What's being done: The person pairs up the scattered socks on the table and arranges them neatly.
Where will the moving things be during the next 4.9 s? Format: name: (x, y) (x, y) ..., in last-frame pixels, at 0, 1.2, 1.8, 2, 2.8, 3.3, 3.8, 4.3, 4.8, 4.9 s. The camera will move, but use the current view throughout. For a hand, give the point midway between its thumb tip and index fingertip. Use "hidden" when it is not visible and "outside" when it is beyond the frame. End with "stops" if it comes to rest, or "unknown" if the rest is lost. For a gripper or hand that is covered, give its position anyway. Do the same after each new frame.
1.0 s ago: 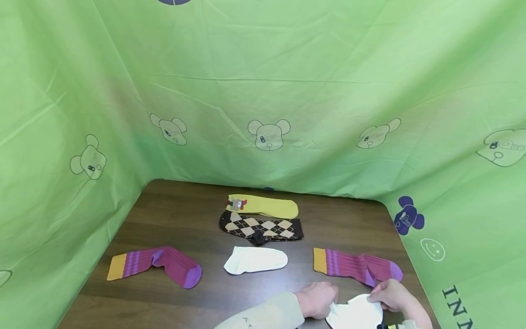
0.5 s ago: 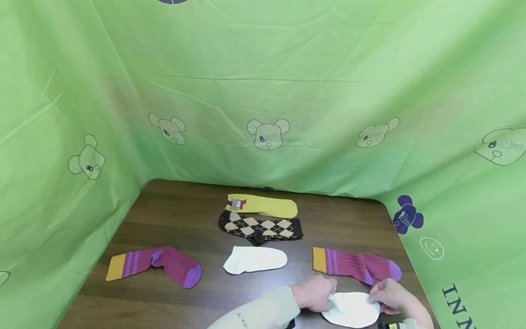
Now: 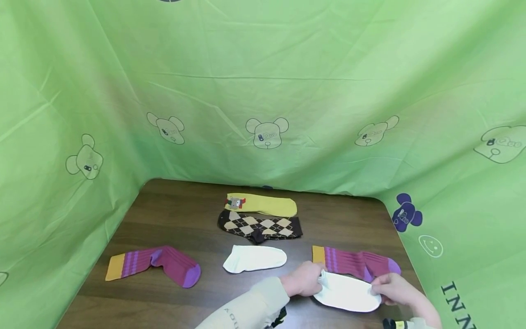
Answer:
white ankle sock: (347, 292) (310, 251) (296, 247) (290, 245) (268, 246) (258, 253) (255, 258) stops
left hand: (328, 283) (293, 246) (276, 244) (270, 241) (249, 238) (238, 247) (234, 254) stops
right hand: (381, 297) (344, 253) (329, 247) (322, 244) (298, 243) (289, 250) (286, 255) (288, 259) stops

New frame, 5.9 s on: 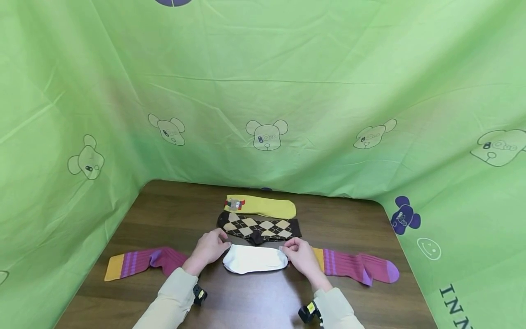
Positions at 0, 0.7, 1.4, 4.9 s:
purple sock with orange cuff: (157, 259) (157, 259) (157, 259) (168, 260)
left hand: (232, 243) (225, 235) (201, 224) unknown
right hand: (288, 249) (282, 243) (271, 235) (209, 257)

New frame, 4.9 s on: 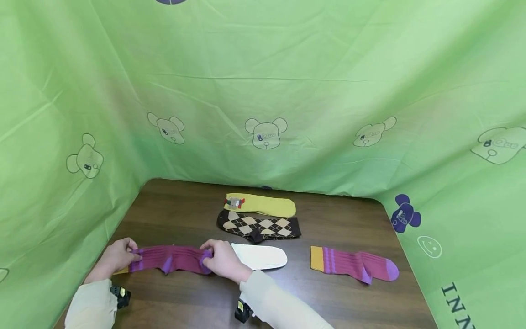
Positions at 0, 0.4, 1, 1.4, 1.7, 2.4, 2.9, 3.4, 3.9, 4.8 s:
purple sock with orange cuff: (167, 259) (175, 254) (188, 241) (200, 235) (208, 234) (222, 245) (234, 259) (240, 275) (248, 287) (250, 291)
right hand: (208, 256) (220, 246) (238, 233) (249, 228) (258, 227) (272, 239) (282, 252) (291, 268) (298, 280) (302, 288)

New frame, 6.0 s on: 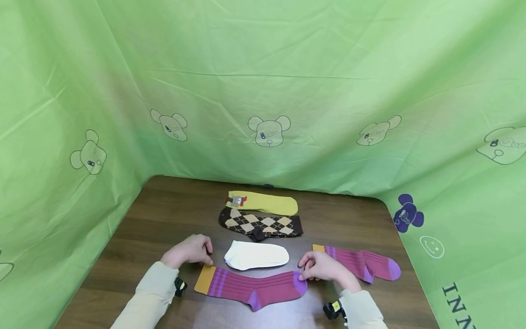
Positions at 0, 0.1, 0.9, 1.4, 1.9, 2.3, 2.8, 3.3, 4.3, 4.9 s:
purple sock with orange cuff: (358, 263) (358, 263) (358, 263) (358, 263) (358, 263) (358, 263) (358, 263) (353, 262) (350, 262) (342, 252)
left hand: (215, 261) (218, 255) (245, 234) (269, 235) (289, 240) (309, 245) (331, 263) (330, 272) (319, 262) (318, 238)
right hand: (306, 276) (306, 272) (316, 248) (334, 239) (350, 236) (368, 235) (387, 242) (388, 253) (385, 264) (384, 258)

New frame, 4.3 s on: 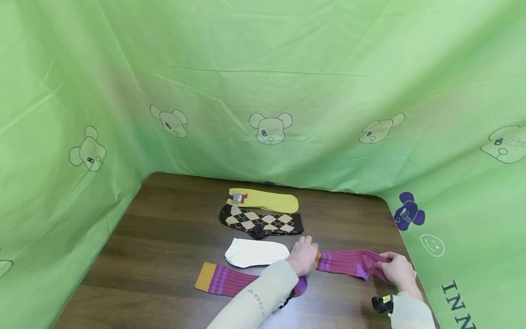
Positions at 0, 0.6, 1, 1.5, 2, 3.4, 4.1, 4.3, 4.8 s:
purple sock with orange cuff: (354, 262) (347, 253) (337, 244) (324, 238) (312, 234) (294, 239) (285, 243) (280, 249) (267, 260)
left hand: (320, 261) (319, 236) (304, 225) (288, 219) (274, 215) (254, 214) (244, 214) (240, 219) (225, 240)
right hand: (385, 263) (385, 256) (380, 253) (369, 246) (360, 238) (344, 238) (337, 242) (332, 245) (320, 256)

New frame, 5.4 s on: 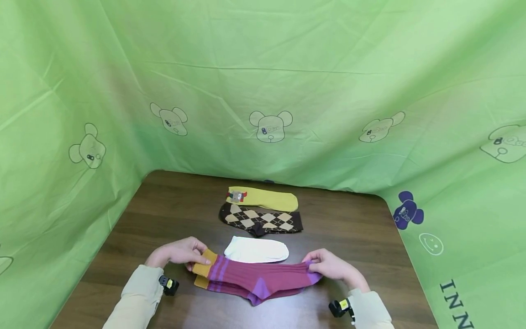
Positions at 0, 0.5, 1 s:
left hand: (212, 265) (205, 276) (206, 277)
right hand: (311, 270) (305, 277) (303, 277)

